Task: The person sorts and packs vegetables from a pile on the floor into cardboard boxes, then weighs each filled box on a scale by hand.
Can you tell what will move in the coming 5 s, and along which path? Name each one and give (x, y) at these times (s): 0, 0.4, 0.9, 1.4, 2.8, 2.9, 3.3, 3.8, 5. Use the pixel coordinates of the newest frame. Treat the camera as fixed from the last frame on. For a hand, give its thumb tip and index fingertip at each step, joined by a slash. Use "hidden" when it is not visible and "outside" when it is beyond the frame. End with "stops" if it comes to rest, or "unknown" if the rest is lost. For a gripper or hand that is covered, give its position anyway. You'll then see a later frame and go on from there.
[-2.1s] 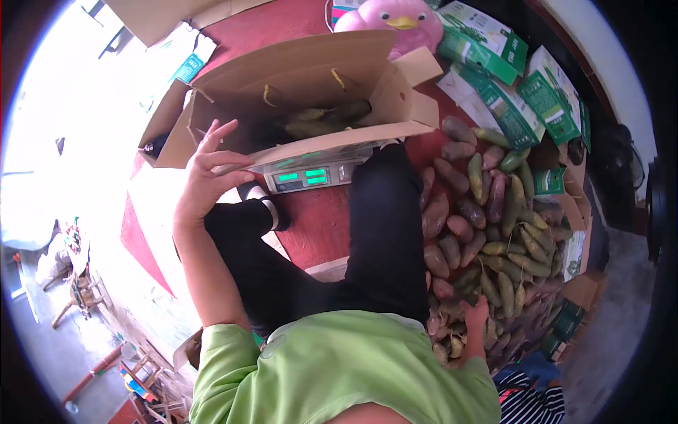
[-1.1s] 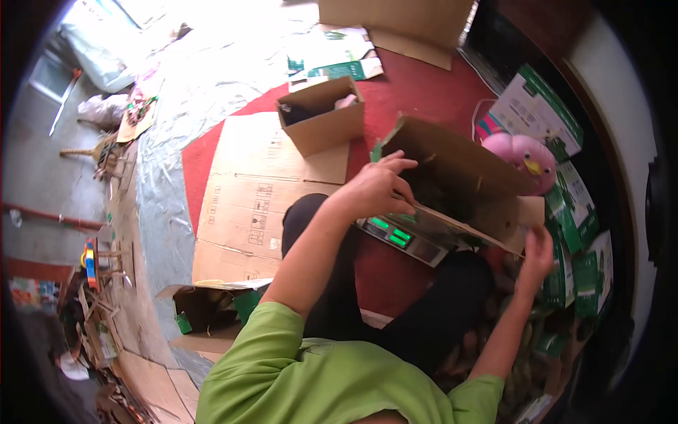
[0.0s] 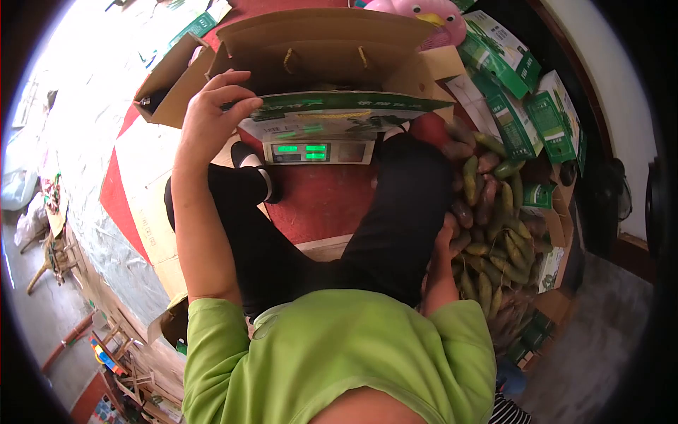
long yellow-green radish: (470, 180) (470, 180) (470, 180) (470, 180) (508, 125) (512, 99) (407, 67) hidden hidden
left hand: (256, 104)/(252, 98) (251, 100)/(252, 96) (252, 101)/(254, 94) (262, 105)/(259, 95) (280, 135)/(272, 113) (278, 135)/(271, 113) (272, 133)/(272, 114) (269, 124)/(269, 107) (187, 171)/(186, 154)
right hand: (432, 219)/(430, 217) (424, 225)/(425, 224) (439, 225)/(440, 222) (469, 201)/(470, 202) (519, 152)/(514, 147) (529, 135)/(523, 124) (426, 71)/(424, 50) (484, 146)/(486, 136) (480, 271)/(483, 269)

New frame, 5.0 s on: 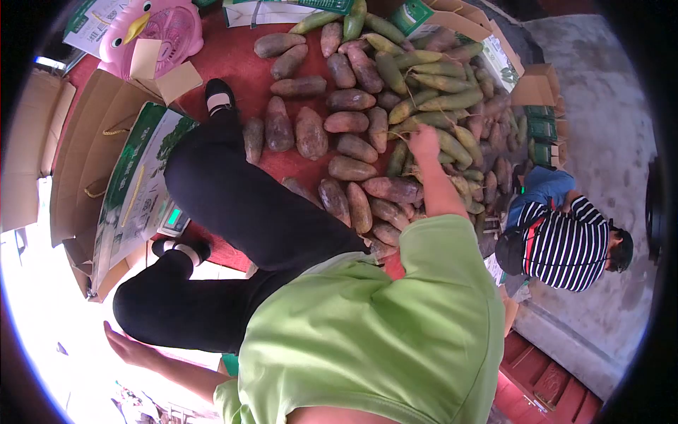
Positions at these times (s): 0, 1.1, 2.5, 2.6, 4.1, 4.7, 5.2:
plump green radish: (453, 146) (449, 99) (447, 146) (447, 146) (447, 146) (450, 148) (434, 137)
left hand: (111, 331)/(107, 320) (209, 330)/(212, 325) (109, 251)/(85, 240) (108, 249)/(85, 239) (100, 251)/(84, 242) (101, 249)/(85, 240) (103, 256)/(96, 246)
right hand: (414, 134)/(417, 129) (484, 72)/(478, 66) (329, 180)/(327, 174) (330, 186)/(327, 180) (410, 135)/(414, 131) (423, 144)/(424, 138) (446, 128)/(452, 119)

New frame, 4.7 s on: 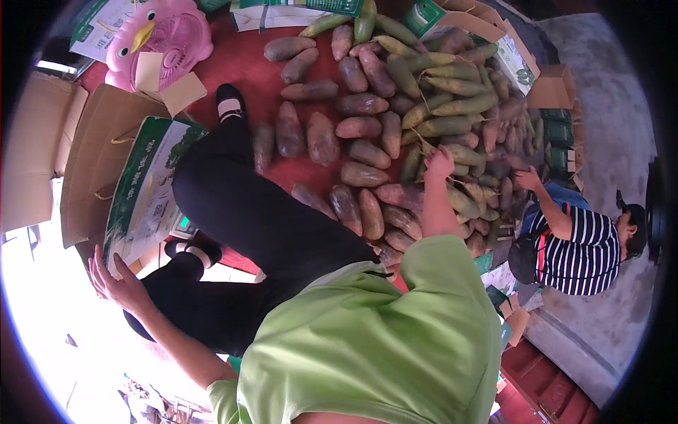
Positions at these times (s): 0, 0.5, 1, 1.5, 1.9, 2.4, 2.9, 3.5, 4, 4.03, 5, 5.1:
plump green radish: (464, 155) (447, 145) (73, 119) (89, 205) hidden hidden hidden hidden hidden hidden hidden hidden
green radish with thin root: hidden hidden hidden hidden hidden hidden (437, 191) (437, 191) hidden hidden hidden (412, 205)
left hand: (112, 255)/(97, 246) (114, 262)/(107, 252) (114, 265)/(111, 260) (115, 262)/(112, 257) (113, 262)/(108, 256) (113, 261)/(107, 255) (110, 262)/(104, 256) (110, 265)/(104, 259) stops
right hand: (436, 150)/(438, 144) (459, 135)/(465, 126) (106, 14)/(102, 0) (74, 161)/(77, 145) (268, 99)/(266, 93) (324, 174)/(323, 174) (325, 182)/(323, 181) (350, 178)/(350, 176) (421, 179)/(420, 171) (425, 181)/(424, 173) (403, 170)/(406, 171) (396, 166)/(399, 168)

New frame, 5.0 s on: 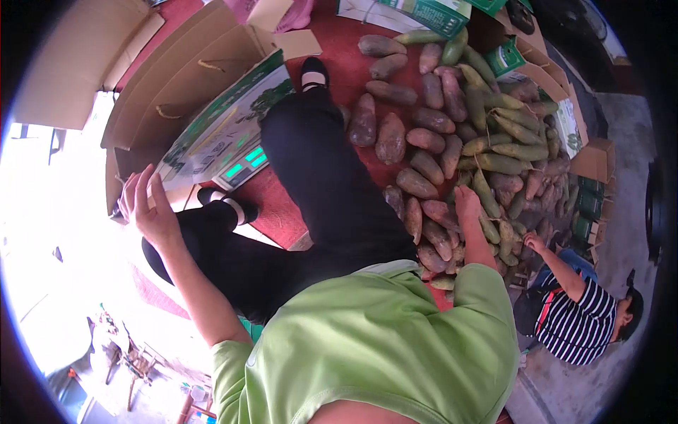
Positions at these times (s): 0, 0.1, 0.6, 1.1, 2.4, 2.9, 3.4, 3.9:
green-printed carton with brown end flaps: (201, 106) (201, 106) (201, 106) (201, 106) (202, 102) (172, 123) (148, 271) (212, 328)
green radish with thin root: hidden (457, 223) (432, 207) (421, 180) stops
left hand: (154, 176)/(149, 168) (154, 177)/(149, 169) (154, 183)/(150, 176) (119, 197)/(109, 186) (128, 175)/(141, 173) (129, 203)/(131, 195) (149, 328)/(151, 320) (197, 367)/(203, 361)
right hand: (458, 190)/(459, 192) (453, 184)/(454, 187) (450, 169)/(447, 176) (428, 117)/(430, 115) (271, 48)/(266, 38) (209, 31)/(210, 33) (122, 221)/(123, 217) (211, 293)/(207, 288)

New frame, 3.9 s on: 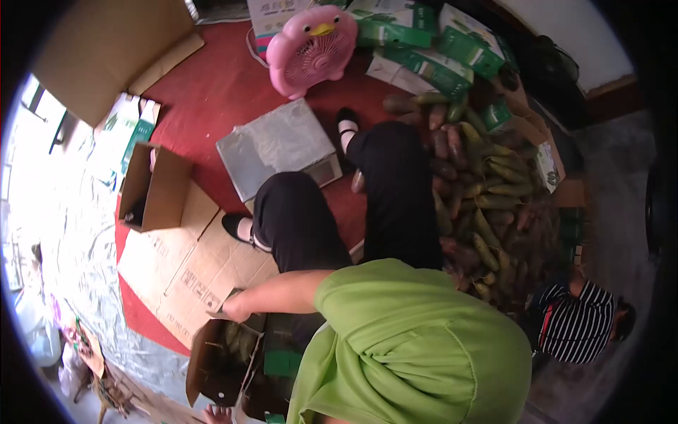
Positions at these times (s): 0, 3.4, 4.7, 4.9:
green-printed carton with brown end flaps: (225, 360) hidden (210, 360) (210, 360)
green-printed carton with green end flaps: (469, 40) hidden (346, 33) (276, 69)

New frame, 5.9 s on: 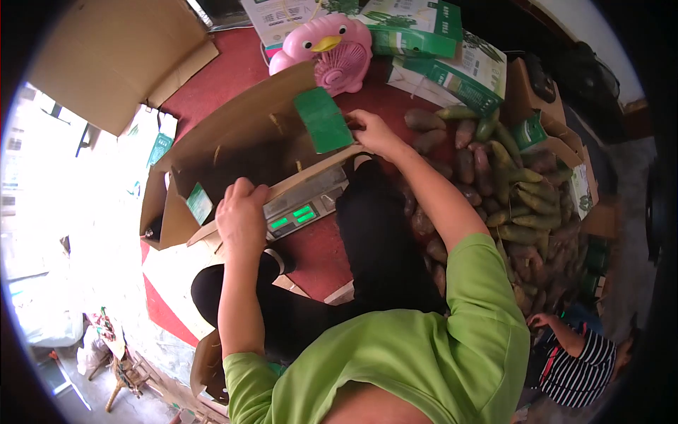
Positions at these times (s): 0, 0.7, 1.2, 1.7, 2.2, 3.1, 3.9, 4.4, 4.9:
green-printed carton with green end flaps: (257, 154) (276, 156) (275, 161) (268, 158) (256, 169) (251, 176) (261, 173) (278, 163) (275, 161)
green radish with thin root: (455, 242) (455, 242) (461, 251) (462, 247) (463, 244) (268, 131) (278, 194) hidden hidden
left hand: (258, 199)/(264, 191) (226, 217)/(227, 208) (231, 219)/(232, 209) (232, 225)/(239, 210) (237, 237)/(244, 220) (235, 236)/(241, 221) (234, 224)/(240, 212) (236, 220)/(240, 209) (231, 216)/(233, 206)
right hand: (349, 134)/(340, 119) (417, 215)/(415, 209) (452, 227)/(454, 222) (442, 212)/(447, 205) (476, 220)/(478, 216) (284, 56)/(281, 53) (252, 153)/(247, 148) (468, 224)/(469, 220) (456, 272)/(457, 272)

